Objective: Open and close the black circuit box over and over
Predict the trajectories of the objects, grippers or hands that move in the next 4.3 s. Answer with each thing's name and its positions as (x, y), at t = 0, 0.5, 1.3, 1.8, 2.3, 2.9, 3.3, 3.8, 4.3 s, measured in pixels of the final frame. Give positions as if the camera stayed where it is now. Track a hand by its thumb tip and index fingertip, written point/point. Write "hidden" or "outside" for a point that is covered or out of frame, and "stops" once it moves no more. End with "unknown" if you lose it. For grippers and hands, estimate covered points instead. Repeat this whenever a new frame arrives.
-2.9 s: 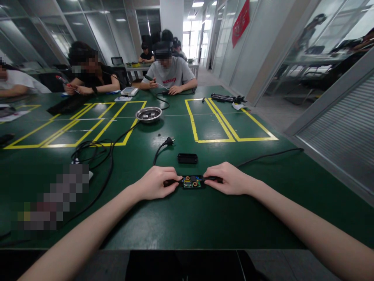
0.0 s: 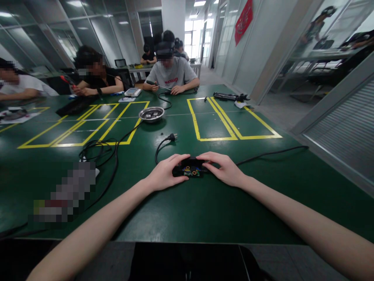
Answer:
black box base with circuit board: (191, 173) (191, 172) (192, 174) (193, 174) (193, 176) (193, 178) (194, 178) (197, 179) (203, 181)
black box lid: (190, 163) (190, 163) (192, 169) (193, 170) (193, 171) (193, 173) (194, 174) (197, 174) (202, 176)
left hand: (186, 178)/(190, 156) (186, 178)/(191, 155) (188, 177)/(188, 168) (189, 173)/(190, 168) (191, 178)/(192, 169) (192, 179)/(192, 169) (193, 180)/(192, 172) (193, 180)/(194, 171) (191, 177)/(203, 172)
right hand: (204, 164)/(194, 160) (204, 164)/(193, 160) (201, 173)/(195, 170) (199, 177)/(191, 168) (197, 178)/(191, 170) (199, 179)/(193, 173) (196, 181)/(195, 174) (195, 185)/(193, 172) (203, 174)/(198, 168)

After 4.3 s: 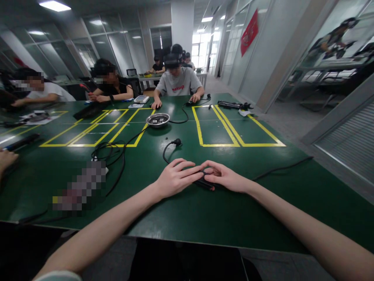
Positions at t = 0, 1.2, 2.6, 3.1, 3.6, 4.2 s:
black box base with circuit board: (204, 184) (252, 143) (259, 148) (262, 145) (261, 144) (200, 188)
black box lid: (204, 180) (252, 138) (263, 140) hidden hidden (190, 181)
black power cord with plug: (176, 142) (243, 116) (252, 117) (252, 117) (251, 117) (194, 145)
left hand: (193, 179)/(204, 175) (189, 180)/(193, 178) (189, 181)/(193, 180) (189, 181)/(192, 180) (189, 181)/(193, 180) (196, 195)/(193, 179)
right hand: (204, 177)/(200, 172) (256, 138)/(256, 136) (269, 143)/(269, 139) (252, 145)/(259, 143) (251, 145)/(257, 142) (201, 197)/(191, 182)

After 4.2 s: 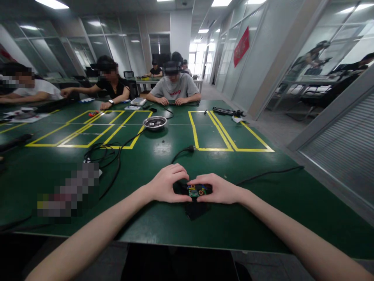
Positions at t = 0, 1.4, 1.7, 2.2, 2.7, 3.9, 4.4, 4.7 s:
black box base with circuit board: (196, 192) (195, 188) (193, 188) (191, 183) (189, 179) (191, 188) stops
black box lid: (186, 185) (189, 173) (189, 172) (189, 167) stops
black power cord with plug: (191, 149) (179, 147) (178, 147) (178, 147) (177, 146) (175, 148) (174, 148) (172, 149)
left hand: (192, 199)/(188, 183) (186, 186)/(188, 181) (184, 184)/(188, 181) (181, 177)/(183, 174) (181, 176)/(181, 176) (182, 177)/(177, 183) stops
right hand: (197, 200)/(187, 186) (197, 189)/(189, 181) (198, 187)/(189, 178) (200, 183)/(189, 172) (198, 178)/(191, 170) (203, 179)/(212, 190) (204, 182)/(211, 190) (200, 177)/(208, 187)

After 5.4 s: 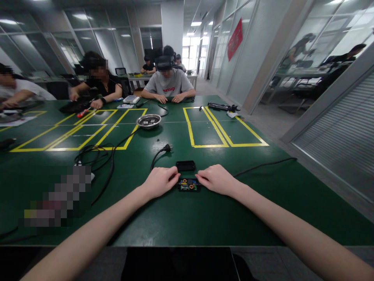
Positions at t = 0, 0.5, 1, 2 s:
black box lid: (185, 165) (186, 165) (186, 170) (188, 178)
left hand: (178, 175)/(174, 180) (181, 181)/(179, 161) (183, 190)/(186, 162) (182, 189)/(180, 177)
right hand: (195, 176)/(203, 184) (196, 167)/(193, 161) (195, 171)/(187, 165) (196, 186)/(190, 177)

